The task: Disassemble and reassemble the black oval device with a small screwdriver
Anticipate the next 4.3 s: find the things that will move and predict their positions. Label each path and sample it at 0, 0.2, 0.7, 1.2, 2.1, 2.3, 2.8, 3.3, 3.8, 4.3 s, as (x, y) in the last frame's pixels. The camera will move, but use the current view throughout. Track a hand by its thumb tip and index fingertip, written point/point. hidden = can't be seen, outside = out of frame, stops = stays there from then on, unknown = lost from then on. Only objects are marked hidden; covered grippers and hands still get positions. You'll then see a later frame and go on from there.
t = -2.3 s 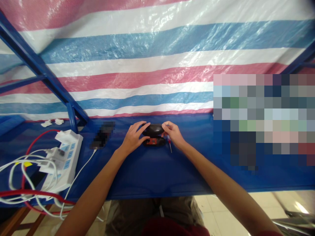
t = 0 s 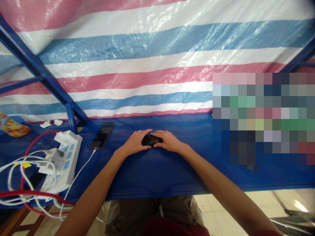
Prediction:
black oval mouse top shell: (152, 139) (152, 138) (152, 139) (156, 131) (153, 136) stops
left hand: (151, 146)/(152, 131) (150, 146)/(152, 130) (150, 146)/(151, 130) (146, 135)/(145, 131) (151, 147)/(150, 127) stops
right hand: (154, 146)/(150, 135) (155, 145)/(151, 133) (155, 145)/(150, 134) (158, 136)/(156, 126) (155, 141)/(152, 131) (153, 145)/(149, 135) (153, 145)/(148, 135) (154, 145)/(149, 135) (154, 145)/(148, 135) (154, 145)/(150, 133)

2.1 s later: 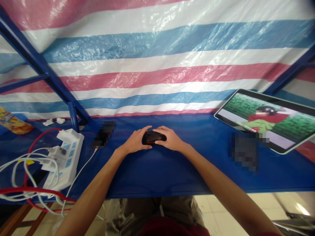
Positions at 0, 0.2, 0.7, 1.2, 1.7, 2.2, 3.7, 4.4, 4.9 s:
black oval mouse base: (153, 142) (153, 143) (153, 143) (153, 143) (153, 143) (153, 142) (152, 136) stops
left hand: (152, 147)/(151, 127) (151, 146)/(152, 128) (151, 146)/(153, 128) (151, 146)/(152, 129) (151, 146)/(153, 130) (151, 146)/(152, 129) (152, 142)/(154, 132) stops
right hand: (156, 141)/(153, 130) (154, 145)/(150, 134) (155, 144)/(149, 134) (155, 144)/(150, 134) (155, 144)/(149, 135) (155, 145)/(151, 133) (166, 133)/(165, 134) (162, 130)/(161, 132) (161, 134)/(159, 136)

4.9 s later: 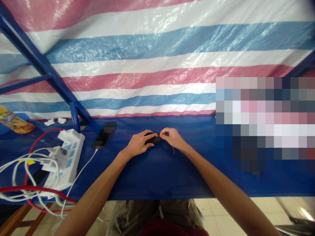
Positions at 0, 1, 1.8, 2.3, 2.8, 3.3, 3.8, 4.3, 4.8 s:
small screwdriver: (173, 148) (171, 139) (166, 128) stops
right hand: (162, 135)/(160, 137) (169, 127)/(167, 123) (169, 128)/(167, 119) stops

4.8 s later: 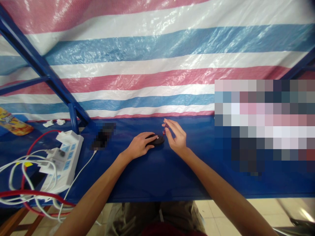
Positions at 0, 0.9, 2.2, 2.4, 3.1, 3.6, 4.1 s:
small screwdriver: (164, 130) (165, 130) (169, 150) stops
left hand: (154, 145)/(158, 137) (152, 145)/(162, 138) (150, 139)/(152, 134) (150, 140)/(152, 134) (148, 136)/(150, 136) (149, 141)/(150, 137) (151, 147)/(151, 137)
right hand: (168, 130)/(164, 121) (169, 128)/(166, 118) (154, 145)/(154, 134) (154, 144)/(154, 134) (155, 143)/(154, 134) (155, 143)/(154, 134) (155, 147)/(154, 134)

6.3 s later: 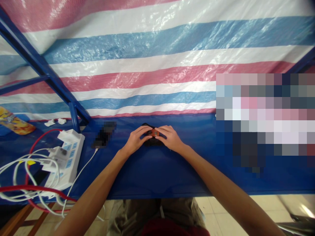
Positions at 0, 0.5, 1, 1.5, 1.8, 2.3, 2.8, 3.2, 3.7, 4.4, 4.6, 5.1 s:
black oval mouse top shell: (149, 127) (149, 127) (149, 127) (149, 127) (149, 127) (149, 127) (150, 129) (151, 129) (155, 128) (156, 135) (155, 136) (153, 137)
small orange and green circuit board: (154, 132) (154, 130) (156, 132) (155, 130) (153, 133) (154, 139) (154, 138) (154, 140) (154, 140) hidden hidden hidden
left hand: (151, 137)/(152, 129) (151, 133)/(152, 125) (153, 135)/(153, 129) (153, 135)/(153, 127) (149, 135)/(149, 130) (150, 142)/(150, 138) (150, 140)/(151, 135) (150, 142)/(151, 137) (149, 136)/(149, 123) (151, 144)/(152, 126) stops
right hand: (156, 137)/(153, 129) (159, 132)/(155, 127) (160, 128)/(161, 137) (158, 132)/(160, 139) (162, 128)/(161, 136) (161, 130)/(161, 134) (161, 133)/(157, 130) (162, 133)/(158, 133) (163, 126)/(163, 127) (156, 140)/(155, 129) (157, 140)/(154, 129) (156, 142)/(152, 133)

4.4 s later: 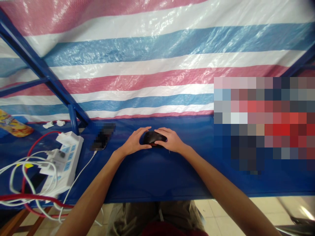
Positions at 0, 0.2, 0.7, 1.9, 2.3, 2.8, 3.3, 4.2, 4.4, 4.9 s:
left hand: (151, 146)/(151, 128) (151, 149)/(152, 129) (151, 147)/(152, 130) (150, 147)/(152, 131) (149, 147)/(152, 130) (149, 147)/(152, 130) (150, 147)/(152, 134) (150, 146)/(151, 134) (150, 142)/(151, 134) (154, 147)/(155, 133)
right hand: (156, 142)/(154, 131) (156, 142)/(153, 131) (155, 144)/(151, 135) (155, 144)/(150, 135) (156, 144)/(151, 135) (156, 145)/(151, 136) (156, 145)/(152, 136) (158, 146)/(152, 134) (158, 142)/(153, 133) (162, 130)/(160, 129)

